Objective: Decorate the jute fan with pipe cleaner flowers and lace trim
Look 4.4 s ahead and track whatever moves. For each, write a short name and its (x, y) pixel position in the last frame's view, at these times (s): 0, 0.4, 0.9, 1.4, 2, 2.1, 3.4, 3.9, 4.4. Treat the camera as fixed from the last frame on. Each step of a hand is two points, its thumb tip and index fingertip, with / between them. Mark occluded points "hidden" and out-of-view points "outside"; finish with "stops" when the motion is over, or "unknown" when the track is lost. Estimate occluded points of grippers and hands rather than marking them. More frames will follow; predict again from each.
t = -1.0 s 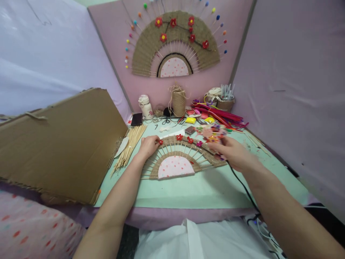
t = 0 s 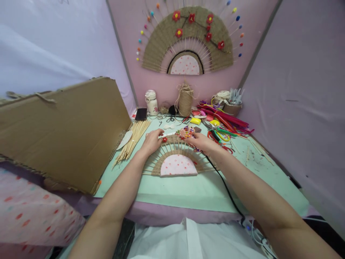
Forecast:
floral-patterned hot glue gun: (188, 134) (243, 145) (259, 162) (263, 168) stops
left hand: (161, 139)/(164, 133) (163, 139)/(165, 133) (170, 138)/(170, 133) (225, 181)/(226, 184) (219, 180)/(222, 180) (220, 181)/(222, 181) (218, 181)/(218, 181) stops
right hand: (183, 139)/(186, 140) (240, 152)/(240, 148) (263, 165)/(270, 156) (250, 124)/(249, 125) (239, 116)/(237, 116) (237, 117)/(236, 117) unknown

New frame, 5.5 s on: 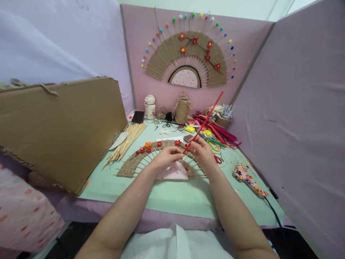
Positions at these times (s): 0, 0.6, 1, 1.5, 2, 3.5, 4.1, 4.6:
red pipe cleaner: (204, 122) (182, 109) (201, 114) (192, 116) (196, 102) (236, 130) hidden hidden
left hand: (186, 154)/(183, 155) (173, 140)/(170, 141) (182, 147)/(180, 148) (182, 148)/(183, 149) (184, 149)/(184, 149) (179, 147)/(182, 146) stops
right hand: (190, 142)/(191, 141) (185, 147)/(184, 147) (188, 145)/(182, 139) (188, 144)/(182, 141) (188, 145)/(185, 142) (249, 139)/(242, 139) (234, 134)/(235, 134) (234, 132)/(237, 131)

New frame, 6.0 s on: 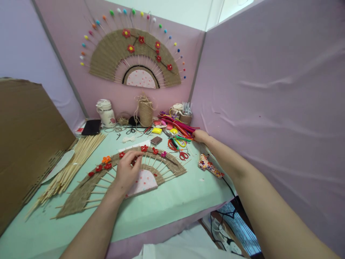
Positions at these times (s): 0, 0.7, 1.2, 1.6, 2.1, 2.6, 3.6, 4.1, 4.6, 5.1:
magenta pipe cleaner: hidden hidden (184, 125) (188, 117) (197, 124) (198, 122) (199, 117) (142, 193) (120, 211) (124, 215)
left hand: (140, 156)/(144, 155) (141, 157)/(145, 155) (141, 157)/(145, 156) (141, 157)/(145, 155) (141, 157)/(145, 156) (141, 157)/(144, 155) (138, 156)/(141, 154) (144, 160)/(148, 156) (149, 163)/(149, 165) (147, 162)/(149, 167)
right hand: (193, 138)/(194, 137) (189, 140)/(186, 141) (191, 129)/(191, 129) (198, 117)/(196, 116) (201, 119)/(197, 122) (208, 165)/(202, 166) (214, 110)/(214, 110) (160, 136)/(158, 138) (147, 170)/(147, 171) (150, 162)/(150, 163)

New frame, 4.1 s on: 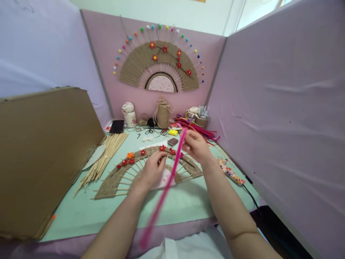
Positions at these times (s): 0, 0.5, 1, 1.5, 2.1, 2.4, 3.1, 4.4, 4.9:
magenta pipe cleaner: (168, 186) (145, 200) (148, 205) (145, 200) (148, 200) (148, 200) (158, 199) (148, 202) (148, 203)
left hand: (165, 158)/(169, 154) (170, 161)/(169, 163) (168, 160)/(169, 165) (163, 155)/(162, 157) (159, 154)/(156, 155) (159, 156)/(156, 154) (159, 156)/(158, 154) (160, 156)/(160, 156) (161, 157)/(160, 158)
right hand: (184, 136)/(181, 138) (168, 166)/(167, 168) (170, 160)/(169, 161) (163, 156)/(163, 157) (159, 154)/(161, 153) (158, 155)/(161, 154) (159, 153)/(161, 152) (161, 157)/(160, 154) (162, 155)/(163, 154)

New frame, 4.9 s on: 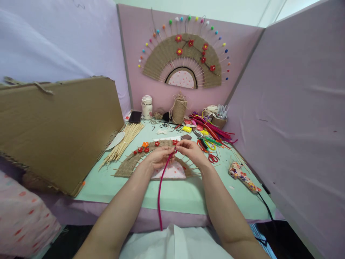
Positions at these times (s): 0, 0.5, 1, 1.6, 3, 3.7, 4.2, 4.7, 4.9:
magenta pipe cleaner: (160, 188) (165, 183) (165, 180) (165, 186) (168, 183) (168, 185) stops
left hand: (175, 149)/(174, 150) (175, 147)/(174, 145) (175, 148)/(173, 146) (176, 152)/(178, 151) (177, 153)/(173, 147) stops
right hand: (176, 146)/(177, 147) (176, 146)/(177, 146) (175, 147)/(175, 146) (175, 145)/(176, 147) (174, 148)/(175, 151) (177, 153)/(175, 152) (177, 154)/(176, 152) (178, 153)/(178, 154) (178, 153)/(179, 155)

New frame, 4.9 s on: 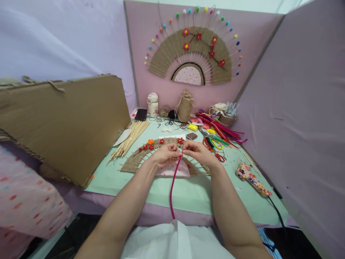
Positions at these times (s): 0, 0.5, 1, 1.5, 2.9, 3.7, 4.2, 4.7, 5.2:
magenta pipe cleaner: (172, 185) (176, 184) (178, 179) (193, 177) (189, 169) (167, 169) (160, 173) (163, 169) (163, 170)
left hand: (183, 153)/(173, 150) (180, 153)/(178, 153) (179, 146)/(178, 143) (178, 147)/(178, 144) (178, 145)/(177, 147) (176, 147)/(180, 147) (178, 148)/(179, 148) (181, 148)/(178, 148) (182, 147)/(178, 148)
right hand: (183, 151)/(184, 152) (185, 150)/(188, 152) (179, 146)/(180, 150) (179, 145)/(181, 148) (182, 141)/(179, 145) (178, 144)/(180, 144) (179, 144)/(180, 146) (182, 145)/(179, 146) (181, 145)/(182, 148)

